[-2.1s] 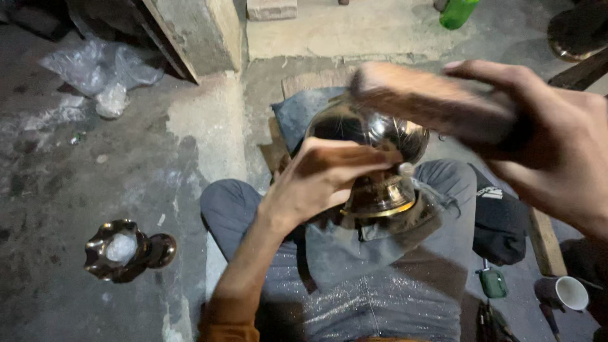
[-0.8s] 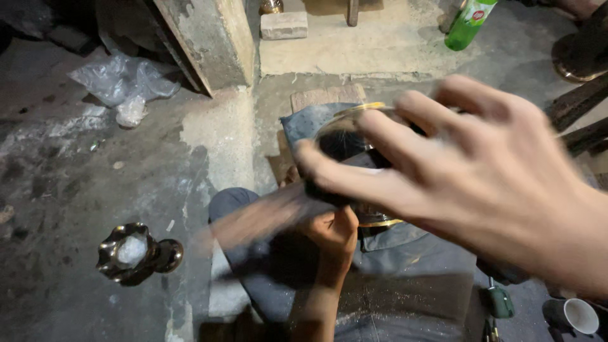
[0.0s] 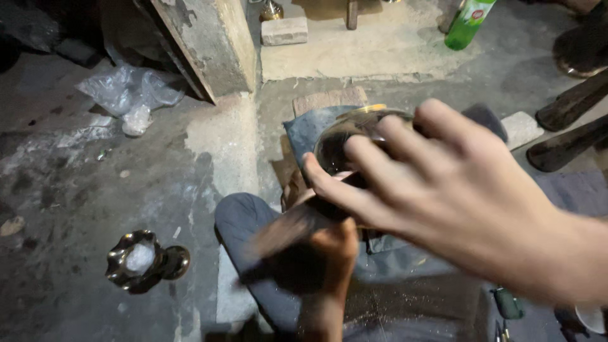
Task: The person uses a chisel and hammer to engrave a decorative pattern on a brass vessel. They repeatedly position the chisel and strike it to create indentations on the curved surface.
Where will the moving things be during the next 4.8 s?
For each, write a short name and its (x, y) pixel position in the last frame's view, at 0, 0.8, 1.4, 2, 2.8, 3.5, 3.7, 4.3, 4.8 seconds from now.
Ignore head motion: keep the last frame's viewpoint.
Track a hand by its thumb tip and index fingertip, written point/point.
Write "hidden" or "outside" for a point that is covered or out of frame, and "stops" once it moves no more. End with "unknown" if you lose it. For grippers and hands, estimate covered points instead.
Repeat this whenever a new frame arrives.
flat wooden mallet stick: (356, 188) (473, 183) (519, 189) (535, 83) (399, 119) (402, 117) (425, 97) (555, 80) (573, 163)
slim metal chisel: hidden (233, 181) (256, 158) (370, 131) hidden hidden hidden (427, 135) (442, 154)
left hand: (316, 198)/(293, 179) (239, 179)/(231, 174) (278, 164)/(259, 154) (374, 140)/(375, 126) (370, 152)/(368, 149) (379, 155)/(375, 151) (390, 149)/(387, 140) (410, 144)/(439, 123) (397, 160)/(468, 143)
right hand: (389, 180)/(311, 150) (452, 210)/(468, 192) (484, 204)/(526, 196) (474, 143)/(512, 90) (440, 110)/(360, 100) (450, 112)/(382, 90) (476, 87)/(421, 51) (505, 127)/(510, 73) (509, 150)/(554, 119)

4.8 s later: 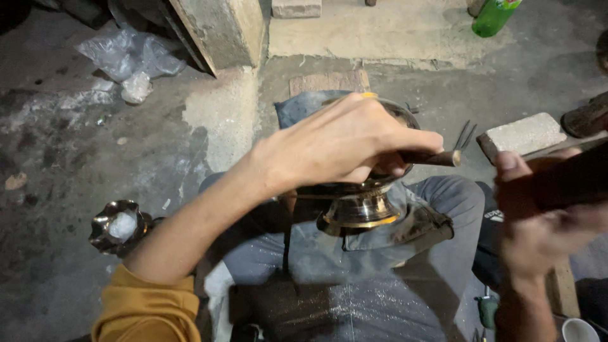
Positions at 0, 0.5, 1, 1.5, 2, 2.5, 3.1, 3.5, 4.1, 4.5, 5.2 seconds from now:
flat wooden mallet stick: (570, 182) (534, 206) (562, 192) (566, 193) (516, 113) (419, 92) (414, 96) (527, 74) (499, 164) (475, 195) (565, 172)
slim metal chisel: (423, 157) (430, 181) (443, 178) (434, 155) (352, 137) (355, 139) (364, 139) (407, 133) (424, 158) (432, 176) (445, 162)
left hand: (375, 158)/(450, 148) (391, 163)/(448, 172) (402, 169)/(427, 170) (384, 146)/(444, 147) (374, 130)/(368, 103) (356, 150)/(353, 142) (366, 144)/(372, 130) (394, 156)/(413, 134) (383, 159)/(434, 150) (393, 161)/(447, 162) (384, 146)/(439, 151)
right hand: (501, 159)/(558, 129) (456, 182)/(506, 173) (480, 182)/(519, 172) (493, 177)/(527, 167) (474, 165)/(496, 137) (469, 111)/(431, 51) (461, 110)/(411, 42) (489, 117)/(525, 53) (490, 156)/(529, 132) (461, 190)/(495, 176) (489, 174)/(500, 169)

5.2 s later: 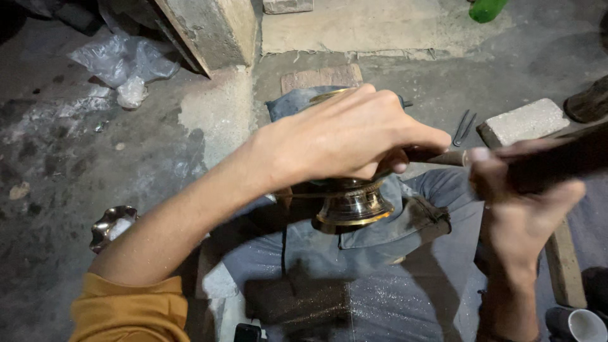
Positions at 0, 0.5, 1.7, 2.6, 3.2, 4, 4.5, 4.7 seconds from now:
flat wooden mallet stick: (561, 161) (538, 119) (469, 95) (473, 172) (526, 156) (412, 86) (335, 130) (328, 130)
slim metal chisel: (435, 157) (332, 126) (382, 128) (420, 164) (326, 144) (350, 137) (345, 138) (343, 139)
left hand: (373, 143)/(429, 146) (362, 133)/(372, 107) (368, 152)/(382, 125) (359, 171)/(421, 157) (335, 146)/(339, 123) (355, 160)/(360, 145) (322, 156)/(325, 158) (324, 157)/(326, 157)
right hand: (484, 166)/(494, 161) (467, 167)/(483, 151) (503, 116)/(487, 63) (460, 177)/(481, 169) (482, 189)/(494, 190) (444, 106)/(426, 74) (384, 96)/(338, 78) (352, 136)/(332, 88)

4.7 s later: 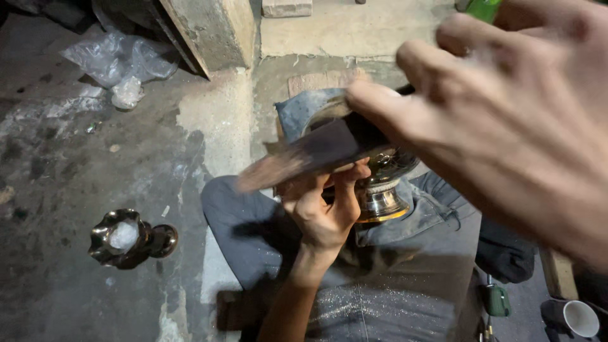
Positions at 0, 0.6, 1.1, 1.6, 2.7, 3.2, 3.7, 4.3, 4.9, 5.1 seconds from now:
flat wooden mallet stick: (366, 128) (488, 44) (456, 106) (567, 166) (519, 162) (593, 101) (561, 155) (589, 144) (450, 106) (409, 121)
slim metal chisel: (369, 139) (363, 140) (393, 151) (423, 163) (372, 141) (375, 151) (414, 164) (391, 148) (364, 151) (364, 155)
left hand: (351, 156)/(353, 156) (359, 153)/(367, 128) (400, 155)/(409, 141) (388, 174)/(424, 156) (381, 147)/(396, 116) (374, 157)/(374, 133) (390, 177)/(417, 162) (381, 157)/(393, 131) (360, 161)/(376, 144) (339, 156)/(348, 156)
right hand: (389, 134)/(373, 87) (423, 81)/(408, 41) (474, 120)/(443, 73) (505, 162)/(528, 137) (482, 194)/(515, 180) (517, 140)/(534, 88) (536, 171)/(561, 119) (541, 165)/(550, 125) (479, 98)/(435, 74) (470, 99)/(392, 59)

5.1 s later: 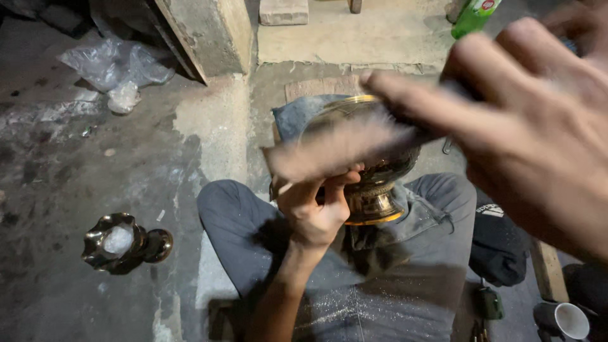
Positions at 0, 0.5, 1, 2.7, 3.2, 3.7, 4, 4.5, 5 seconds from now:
flat wooden mallet stick: (404, 125) (469, 85) (431, 126) (473, 192) (466, 189) (461, 187) (462, 189) (492, 187) (525, 207)
slim metal chisel: (360, 158) (360, 166) hidden hidden hidden hidden hidden (314, 210) (309, 158)
left hand: (336, 159)/(345, 160) (363, 175)/(371, 167) (350, 167)/(359, 161) unknown
right hand: (461, 105)/(387, 67) (491, 94)/(445, 34) (472, 110)/(424, 71) (451, 210)/(463, 199) (446, 209)/(462, 195) (446, 208)/(465, 192) (447, 207)/(470, 192) (460, 198)/(488, 190) (481, 227)/(493, 198)

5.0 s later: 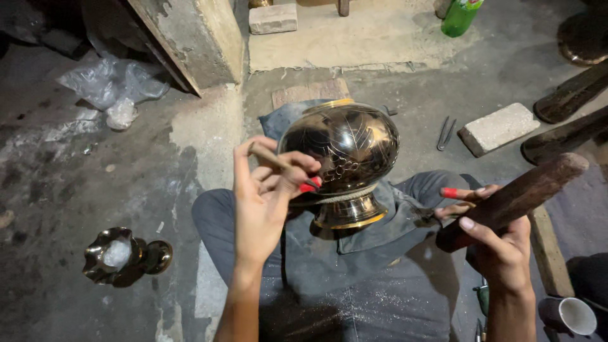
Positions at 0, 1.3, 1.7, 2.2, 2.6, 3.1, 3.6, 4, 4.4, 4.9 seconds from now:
flat wooden mallet stick: (510, 202) (524, 179) (534, 96) (391, 130) (395, 135) (392, 110) (408, 122) (459, 120) (493, 159) (539, 180)
slim metal chisel: (283, 166) (341, 157) (348, 153) (337, 159) (329, 164) (319, 171) (337, 162) (352, 155) (386, 158) (404, 181)
left hand: (301, 178)/(283, 156) (340, 159)/(346, 138) (340, 170)/(352, 146) (332, 171)/(330, 158) (341, 173)/(326, 162) (339, 166)/(334, 163) (342, 160)/(340, 154) (354, 168)/(368, 149) (367, 176)/(390, 150) (353, 183)/(408, 172)
right hand: (468, 224)/(478, 194) (485, 180)/(509, 171) (458, 135)/(461, 98) (417, 123)/(357, 87) (426, 130)/(358, 103) (401, 120)/(364, 46) (441, 127)/(382, 82) (501, 117)/(454, 72) (495, 171)/(495, 113) (465, 174)/(497, 145)

